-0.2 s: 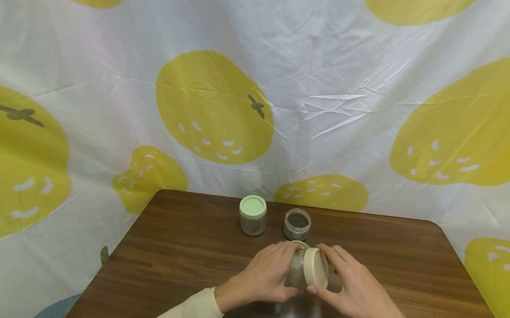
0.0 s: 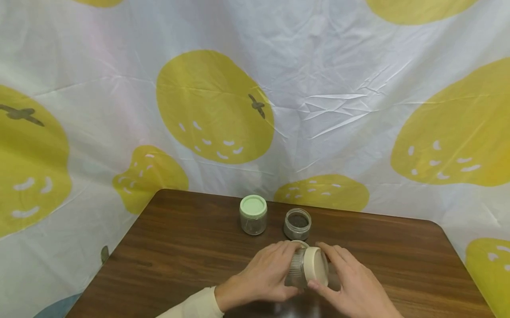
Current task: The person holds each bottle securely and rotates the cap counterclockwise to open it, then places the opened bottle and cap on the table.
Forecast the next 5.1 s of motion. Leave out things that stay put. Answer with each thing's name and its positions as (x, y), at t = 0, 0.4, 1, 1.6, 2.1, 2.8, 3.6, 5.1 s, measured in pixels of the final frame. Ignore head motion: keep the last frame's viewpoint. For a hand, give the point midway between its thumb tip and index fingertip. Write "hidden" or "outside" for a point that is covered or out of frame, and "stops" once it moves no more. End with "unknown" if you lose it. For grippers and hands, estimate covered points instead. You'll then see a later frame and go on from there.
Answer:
ribbed clear jar: (296, 268) (295, 267) (295, 268) (295, 268) (294, 267) (296, 268) (300, 266) (331, 236)
beige lid: (316, 269) (315, 268) (314, 268) (316, 270) (315, 267) (315, 268) (323, 268) (348, 281)
left hand: (303, 262) (303, 261) (303, 262) (302, 262) (302, 261) (304, 263) (305, 261) (333, 234)
right hand: (313, 254) (321, 253) (312, 257) (308, 259) (310, 251) (312, 256) (315, 255) (344, 277)

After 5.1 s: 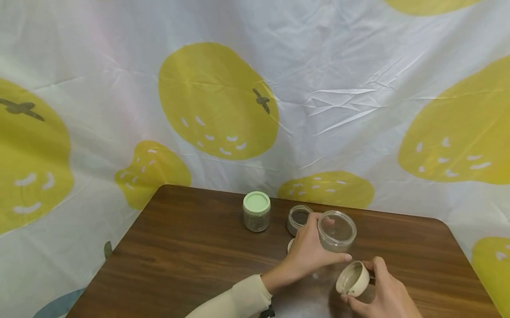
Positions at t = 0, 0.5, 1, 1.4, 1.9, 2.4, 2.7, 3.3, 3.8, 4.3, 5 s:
ribbed clear jar: (335, 234) (346, 223) (352, 221) stops
beige lid: (353, 279) (351, 276) (350, 269) (352, 261) (353, 258) (351, 264) (350, 264) stops
left hand: (337, 232) (349, 222) (355, 217) (356, 218) (356, 218) (357, 220) (356, 219) (356, 202) (343, 199) (308, 189) (244, 188)
right hand: (348, 276) (349, 273) (349, 264) (350, 257) (350, 253) (349, 260) (349, 260) (349, 261) (356, 252) (333, 239) (294, 231)

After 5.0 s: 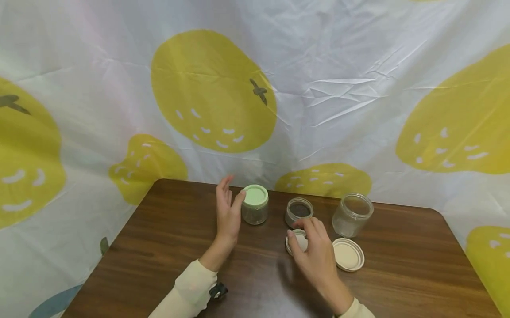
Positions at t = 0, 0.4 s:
right hand: (292, 225) (275, 201)

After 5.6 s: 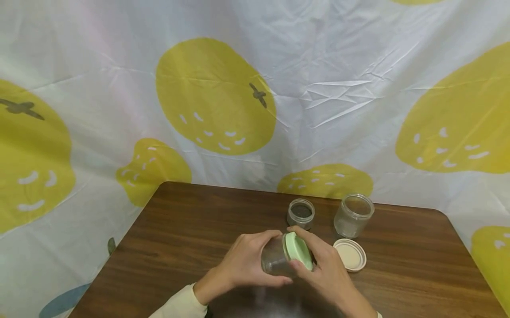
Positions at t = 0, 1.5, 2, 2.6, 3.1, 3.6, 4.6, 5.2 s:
smooth clear jar: (276, 255) (275, 257) (274, 256) (274, 259) (277, 255) (274, 249) (261, 228) (254, 221)
light green lid: (298, 252) (298, 252) (297, 254) (299, 260) (304, 255) (307, 253) (292, 263) (283, 257)
left hand: (288, 253) (287, 254) (286, 254) (286, 256) (283, 253) (277, 246) (266, 224) (259, 215)
right hand: (289, 239) (294, 240) (292, 244) (296, 256) (304, 250) (305, 249) (293, 258) (284, 253)

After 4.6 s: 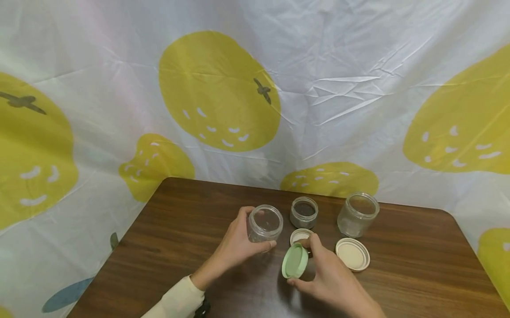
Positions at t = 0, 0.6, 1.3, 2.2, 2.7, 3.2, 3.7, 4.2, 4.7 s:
smooth clear jar: (264, 226) (257, 219) (258, 210) (264, 207) (266, 206) stops
light green lid: (295, 262) (285, 255) (275, 249) (268, 243) (264, 240) (263, 239) (262, 237) (263, 239) (264, 241)
left hand: (269, 222) (262, 213) (262, 204) (268, 200) stops
right hand: (296, 257) (287, 252) (278, 245) (272, 239) (270, 236) (269, 235) (269, 234) (272, 238) (274, 240)

